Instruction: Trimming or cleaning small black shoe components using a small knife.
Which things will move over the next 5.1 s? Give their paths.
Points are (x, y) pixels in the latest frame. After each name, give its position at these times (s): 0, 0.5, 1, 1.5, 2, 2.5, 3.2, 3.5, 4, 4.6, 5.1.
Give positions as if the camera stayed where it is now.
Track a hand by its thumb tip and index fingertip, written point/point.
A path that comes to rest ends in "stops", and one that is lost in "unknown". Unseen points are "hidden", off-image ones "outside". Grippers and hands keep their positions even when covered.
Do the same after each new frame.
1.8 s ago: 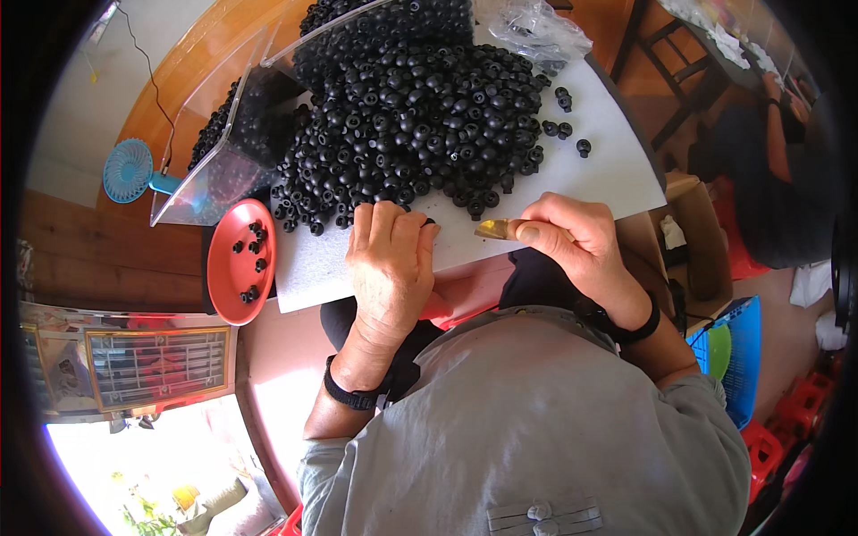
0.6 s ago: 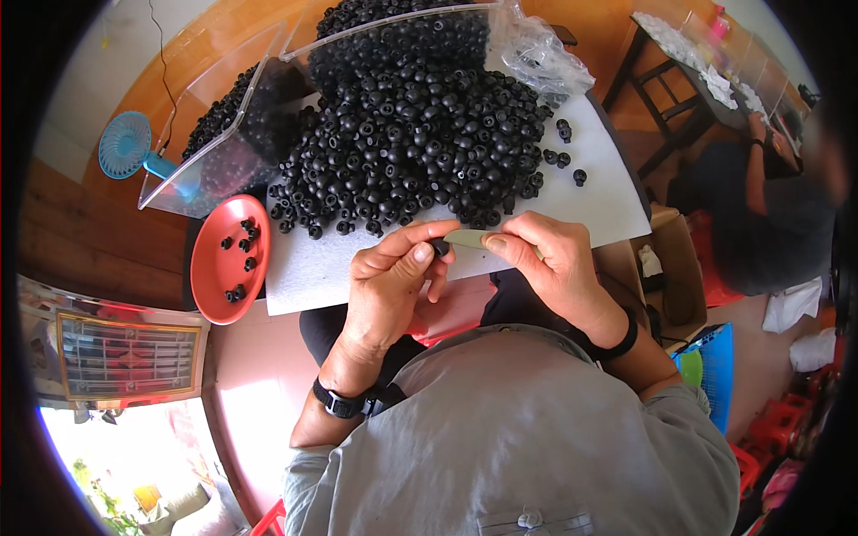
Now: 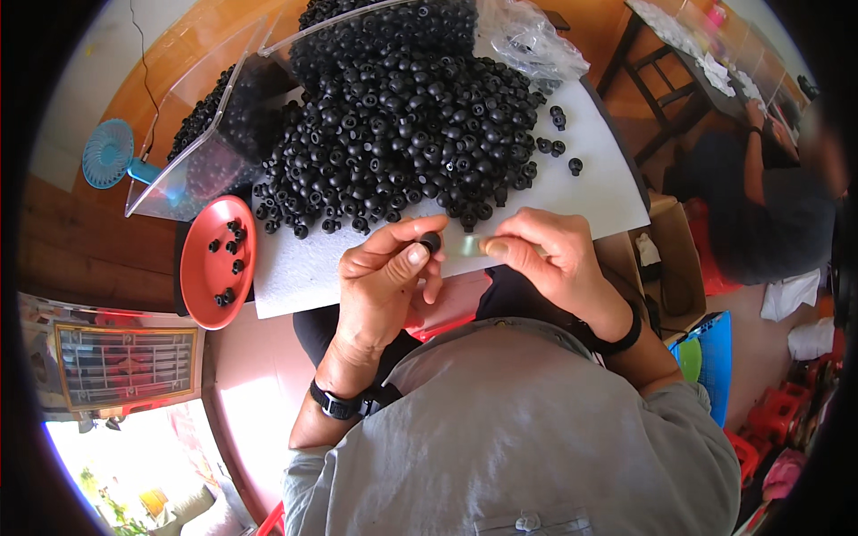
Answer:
small knife: (477, 247) (466, 236) (464, 239) (490, 233) (564, 148) (515, 228) (459, 257) (431, 251) (463, 236) (485, 210) (474, 229)
small black shoe component: (429, 243) (428, 247) (427, 247) (407, 247) (231, 249) hidden hidden hidden hidden hidden hidden
small black shoe component: (575, 166) (575, 166) (575, 166) (575, 166) (535, 198) (484, 237) (423, 256) (425, 250) (429, 242) (433, 232) (438, 239)
left hand: (419, 246)/(435, 219) (422, 254)/(439, 223) (420, 248)/(437, 219) (401, 259)/(416, 233) (235, 241)/(231, 223) (434, 258)/(442, 240) (426, 254)/(438, 232) (407, 261)/(417, 236) (420, 256)/(431, 232) (420, 231)/(436, 215) (434, 245)/(448, 212)
right hand: (488, 245)/(499, 243) (481, 237)/(493, 235) (478, 239)/(496, 241) (500, 235)/(510, 241) (558, 175)/(581, 164) (487, 252)/(492, 233) (452, 256)/(455, 248) (437, 257)/(442, 246) (446, 257)/(450, 242) (492, 232)/(511, 229) (484, 225)/(517, 234)

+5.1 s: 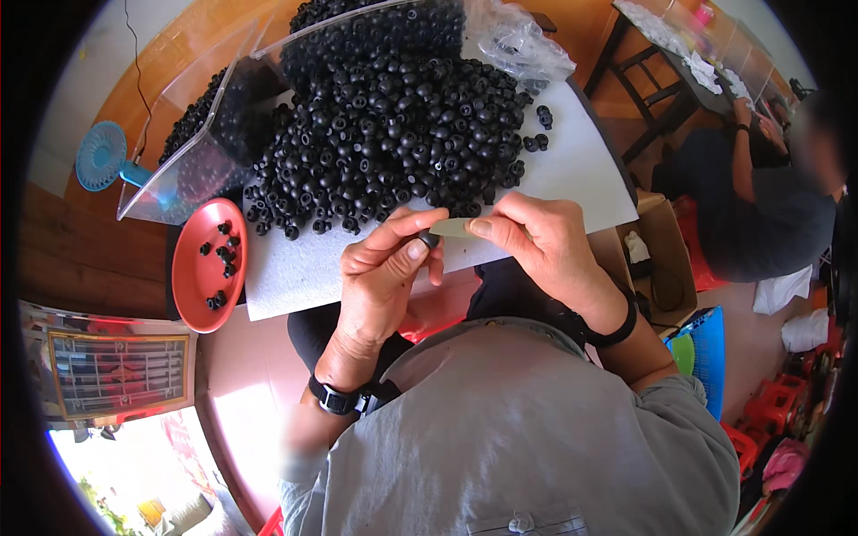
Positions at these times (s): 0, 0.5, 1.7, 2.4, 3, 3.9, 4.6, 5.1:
small knife: (464, 228) (465, 231) (578, 106) (554, 106) (552, 124) (519, 143) (503, 147) (509, 150)
small black shoe component: (428, 239) (427, 240) (211, 244) hidden hidden hidden hidden hidden
small black shoe component: (542, 141) (542, 141) (542, 141) (542, 150) (543, 160) hidden hidden hidden
small black shoe component: (546, 119) (546, 119) (546, 119) (555, 149) (548, 142) hidden hidden hidden
left hand: (424, 244)/(438, 212) (425, 245)/(438, 216) (211, 245)/(204, 228) (385, 249)/(392, 237) (387, 253)/(393, 240) (388, 252)/(393, 239) (487, 235)/(472, 178) (459, 225)/(449, 191)
right hand: (474, 224)/(507, 233) (476, 226)/(508, 235) (559, 135)/(566, 121) (547, 141)/(545, 126) (543, 158)/(546, 124) (533, 191)/(526, 161) (505, 208)/(502, 175) (502, 205)/(504, 170)

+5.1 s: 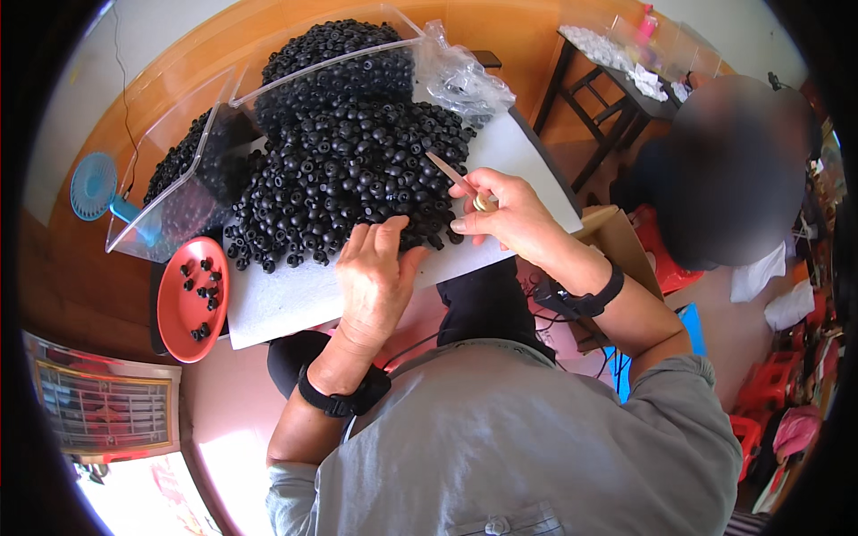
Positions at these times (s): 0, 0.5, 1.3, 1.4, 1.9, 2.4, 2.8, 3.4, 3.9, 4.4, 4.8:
small knife: (457, 180) (417, 213) (419, 184) (433, 178) (460, 196) (455, 243) (484, 233) (494, 233) (403, 250) (400, 257) (397, 255)
small black shoe component: hidden hidden hidden hidden hidden hidden hidden (357, 253) (366, 269) stops
left hand: (418, 251)/(406, 220) (396, 253)/(402, 234) (366, 263)/(370, 248) (357, 268)/(358, 255) (379, 258)/(382, 239) (386, 262)/(389, 247) (384, 260)/(387, 241) (351, 264)/(359, 240) (362, 273)/(374, 258) (359, 270)/(368, 243) (364, 271)/(374, 241)
right hand: (455, 229)/(455, 198) (442, 245)/(437, 214) (418, 226)/(422, 205) (424, 221)/(425, 202) (467, 215)/(468, 219) (474, 250)/(466, 226) (498, 241)/(498, 223) (520, 234)/(508, 221) (412, 257)/(430, 253) (408, 263)/(437, 259) (402, 260)/(440, 259)

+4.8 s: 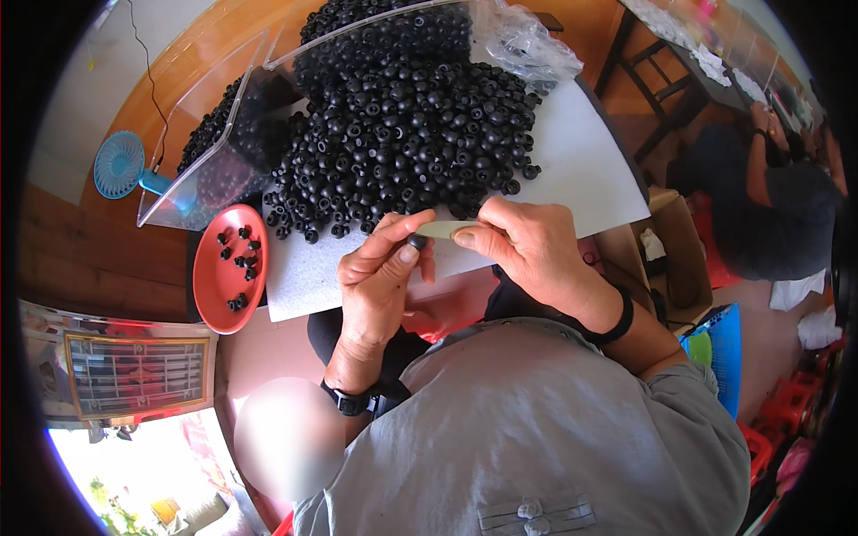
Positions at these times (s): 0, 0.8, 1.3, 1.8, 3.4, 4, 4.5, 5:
small knife: (452, 230) (471, 236) (488, 233) (493, 232) (470, 223) (467, 234) (498, 222) (497, 227)
small black shoe component: (417, 241) (342, 242) hidden hidden hidden hidden hidden hidden
small black shoe component: hidden hidden hidden (402, 224) (433, 238) (432, 240) (241, 257) hidden
left hand: (415, 247)/(427, 215) (339, 246)/(343, 221) (323, 245)/(315, 234) (401, 237)/(398, 220) (423, 238)/(440, 214) (425, 241)/(442, 220) (247, 255)/(243, 237) (370, 235)/(360, 222)
right hand: (457, 237)/(498, 238) (486, 241)/(497, 239) (505, 239)/(505, 232) (509, 238)/(506, 231) (482, 223)/(505, 229) (476, 233)/(506, 239) (504, 222)/(521, 236) (504, 226)/(517, 236)

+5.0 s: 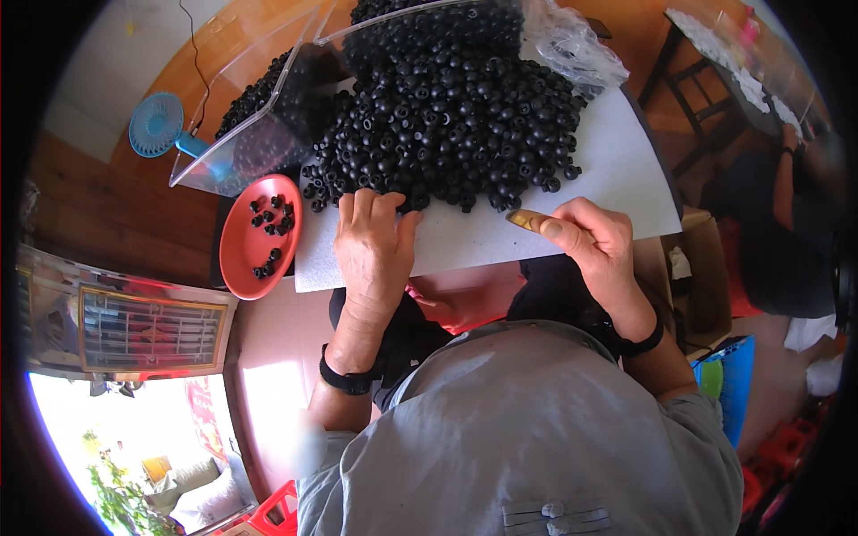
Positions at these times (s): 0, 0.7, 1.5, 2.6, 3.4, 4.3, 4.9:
small knife: (535, 222) (494, 237) (492, 224) (492, 226) (528, 226) (519, 236) (519, 237)
small black shoe component: hidden (404, 217) (457, 229) (455, 233) (325, 215) hidden hidden
left hand: (407, 217)/(399, 203) (398, 228)/(402, 215) (451, 233)/(465, 203) (453, 237)/(467, 209) (327, 229)/(326, 200) (401, 236)/(405, 220) (414, 231)/(414, 219)
right hand: (543, 221)/(553, 234) (520, 230)/(530, 226) (507, 223)/(521, 228) (508, 227)/(528, 233) (538, 224)/(545, 235) (536, 235)/(540, 238) (533, 236)/(540, 239)

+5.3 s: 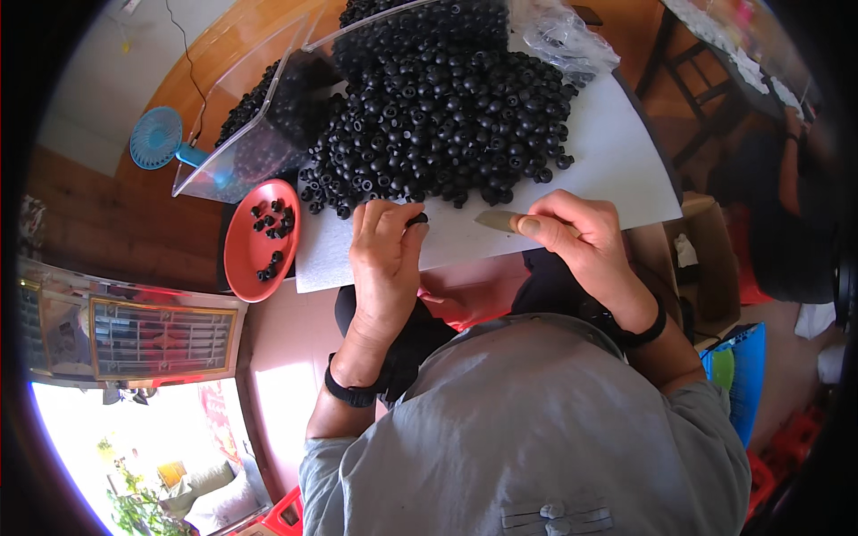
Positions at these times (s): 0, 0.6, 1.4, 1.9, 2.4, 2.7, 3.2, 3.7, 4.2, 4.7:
small knife: (508, 222) (491, 221) (488, 226) (491, 223) (489, 226) (491, 229) (510, 233) (514, 236) (498, 231) (494, 214)
small black shoe component: (418, 218) (455, 229) (452, 231) (450, 231) (454, 231) (454, 234) (273, 226) hidden hidden hidden
small black shoe component: hidden hidden hidden hidden hidden hidden hidden hidden (364, 221) (397, 232)
left hand: (416, 227)/(417, 210) (446, 232)/(462, 206) (446, 233)/(462, 211) (448, 234)/(462, 208) (448, 234)/(464, 213) (450, 236)/(463, 218) (276, 231)/(274, 209) (381, 209)/(365, 205) (361, 233)/(359, 216) (395, 239)/(394, 218)
right hand: (520, 221)/(534, 229) (505, 221)/(522, 226) (500, 227)/(522, 229) (507, 223)/(523, 228) (504, 226)/(524, 230) (505, 230)/(527, 230) (523, 227)/(535, 233) (525, 234)/(536, 236) (524, 233)/(516, 221) (507, 214)/(530, 214)

